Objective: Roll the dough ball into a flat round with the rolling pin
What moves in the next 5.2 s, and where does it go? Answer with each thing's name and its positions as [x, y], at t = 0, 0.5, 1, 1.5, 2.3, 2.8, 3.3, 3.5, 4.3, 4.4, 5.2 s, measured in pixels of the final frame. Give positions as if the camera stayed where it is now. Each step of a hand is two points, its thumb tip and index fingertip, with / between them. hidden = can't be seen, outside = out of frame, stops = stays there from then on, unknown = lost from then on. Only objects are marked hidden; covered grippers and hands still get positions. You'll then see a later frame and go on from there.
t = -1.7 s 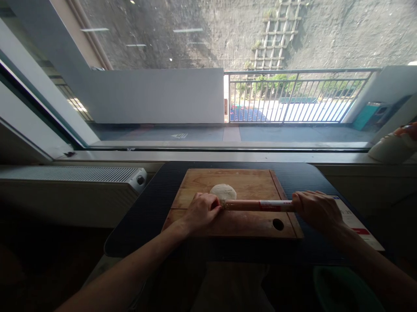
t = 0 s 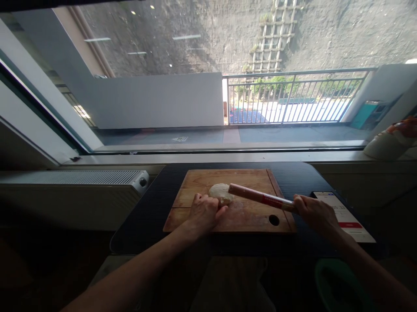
wooden rolling pin with red and white label: [269, 199] [267, 199] [267, 200] [267, 200] [267, 199] [266, 199] [258, 188] [224, 182] [223, 195] [223, 192] [220, 179]
left hand: [227, 205]/[218, 211] [225, 204]/[218, 212] [225, 196]/[220, 207] [222, 205]/[216, 213] [222, 207]/[222, 206] [223, 196]/[222, 196] [213, 179]/[215, 183] [206, 191]/[206, 184] [211, 189]/[204, 197] [208, 183]/[204, 192] [205, 172]/[201, 182]
right hand: [297, 197]/[300, 210] [294, 197]/[297, 210] [294, 197]/[298, 211] [295, 197]/[298, 211] [294, 198]/[298, 210] [292, 197]/[296, 211] [280, 185]/[282, 196] [247, 173]/[252, 183] [243, 185]/[246, 194] [241, 182]/[245, 192] [238, 170]/[241, 180]

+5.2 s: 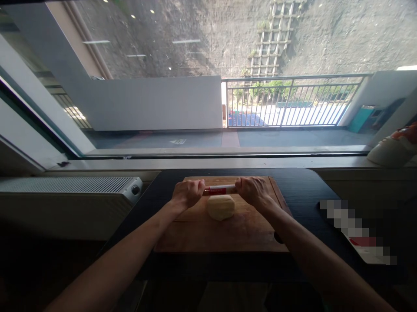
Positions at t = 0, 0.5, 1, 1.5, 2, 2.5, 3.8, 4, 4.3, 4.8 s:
wooden rolling pin with red and white label: [220, 190] [221, 190] [223, 203] [222, 213] [222, 216] [221, 203] [248, 186] [250, 190] stops
left hand: [204, 183]/[199, 192] [206, 183]/[201, 191] [206, 192]/[201, 201] [202, 203]/[198, 212] [202, 208]/[198, 215] [202, 197]/[200, 203] [225, 188]/[222, 194] [229, 190]/[224, 194] [229, 192]/[227, 194] [230, 204]/[232, 189]
right hand: [239, 181]/[243, 191] [240, 181]/[243, 189] [243, 192]/[246, 202] [244, 202]/[247, 211] [243, 202]/[246, 212] [243, 193]/[246, 202] [268, 185]/[269, 192] [268, 189]/[268, 197] stops

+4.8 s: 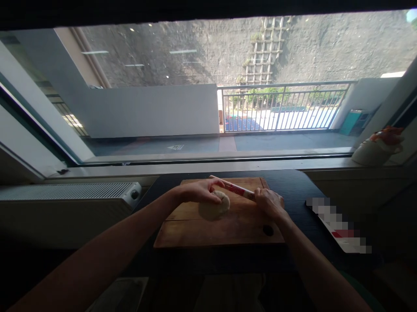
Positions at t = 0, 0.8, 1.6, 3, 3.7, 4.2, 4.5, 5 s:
wooden rolling pin with red and white label: [242, 191] [214, 201] [215, 191] [213, 208] [216, 206] [216, 200] [215, 195] [216, 196]
left hand: [222, 201]/[225, 188] [202, 189]/[197, 199] [200, 181]/[196, 192] [196, 197]/[193, 208] [198, 196]/[194, 208] [200, 189]/[196, 198] stops
right hand: [259, 188]/[259, 198] [231, 190]/[235, 199] [232, 181]/[235, 189] [232, 196]/[235, 205] [234, 197]/[237, 206] [234, 189]/[237, 197] stops

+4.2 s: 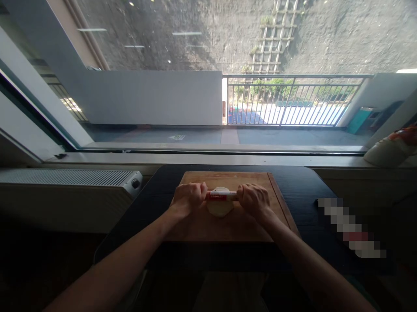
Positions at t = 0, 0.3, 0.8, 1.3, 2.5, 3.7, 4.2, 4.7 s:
wooden rolling pin with red and white label: [222, 196] [220, 191] [221, 192] [218, 189] [220, 198] [223, 197] [244, 187] [244, 189]
left hand: [205, 183]/[200, 193] [205, 181]/[200, 190] [206, 181]/[200, 190] [201, 179]/[196, 188] [204, 184]/[199, 194] [206, 180]/[203, 186] [225, 187]/[224, 190] unknown
right hand: [242, 186]/[243, 194] [241, 182]/[242, 191] [240, 184]/[242, 193] [234, 180]/[238, 190] [240, 186]/[242, 195] [244, 187]/[246, 196] [263, 186]/[262, 195] [262, 185]/[262, 196]

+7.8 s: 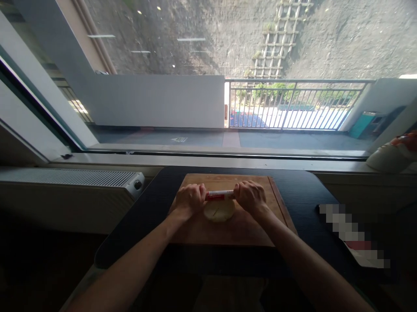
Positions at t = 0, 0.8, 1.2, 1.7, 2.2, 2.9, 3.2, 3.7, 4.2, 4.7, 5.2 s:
wooden rolling pin with red and white label: [220, 195] [222, 194] [223, 202] [221, 215] [224, 210] [222, 196] [221, 193] [222, 193] [222, 200] [222, 204] [236, 186]
left hand: [204, 183]/[200, 192] [207, 185]/[201, 194] [208, 191]/[202, 201] [205, 201]/[200, 213] [207, 196]/[202, 205] [207, 184]/[203, 194] [206, 182]/[201, 192] [208, 182]/[203, 193] [207, 187]/[203, 196] [207, 190]/[201, 202] [209, 183]/[210, 184]
right hand: [239, 183]/[241, 191] [243, 187]/[245, 196] [245, 194]/[246, 203] [243, 202]/[246, 212] [245, 198]/[247, 207] [243, 186]/[245, 195] [240, 182]/[243, 192] [240, 184]/[244, 194] [243, 189]/[245, 198] [243, 193]/[246, 204] [253, 186]/[256, 193]

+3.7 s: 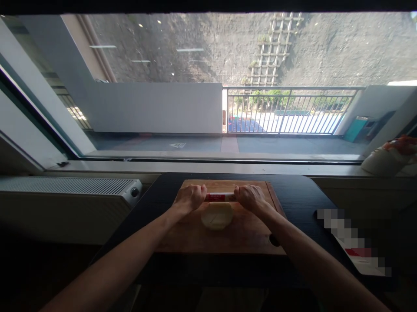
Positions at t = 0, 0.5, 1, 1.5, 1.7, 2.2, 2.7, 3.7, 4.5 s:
wooden rolling pin with red and white label: [220, 197] [219, 204] [219, 208] [233, 189] [245, 194] [242, 190] [243, 191] [224, 195] [220, 208]
left hand: [204, 186]/[200, 197] [204, 190]/[200, 200] [204, 194]/[198, 206] [205, 187]/[206, 188] [215, 201]/[221, 195] [228, 195]/[223, 197] [226, 207]/[227, 202] [200, 175]/[198, 175] [205, 197]/[200, 206]
right hand: [237, 187]/[241, 197] [240, 192]/[242, 202] [240, 197]/[244, 208] [251, 190]/[254, 196] [262, 190]/[264, 199] [261, 190]/[261, 198] [261, 191]/[261, 199] [249, 187]/[252, 198] [238, 197]/[242, 207]

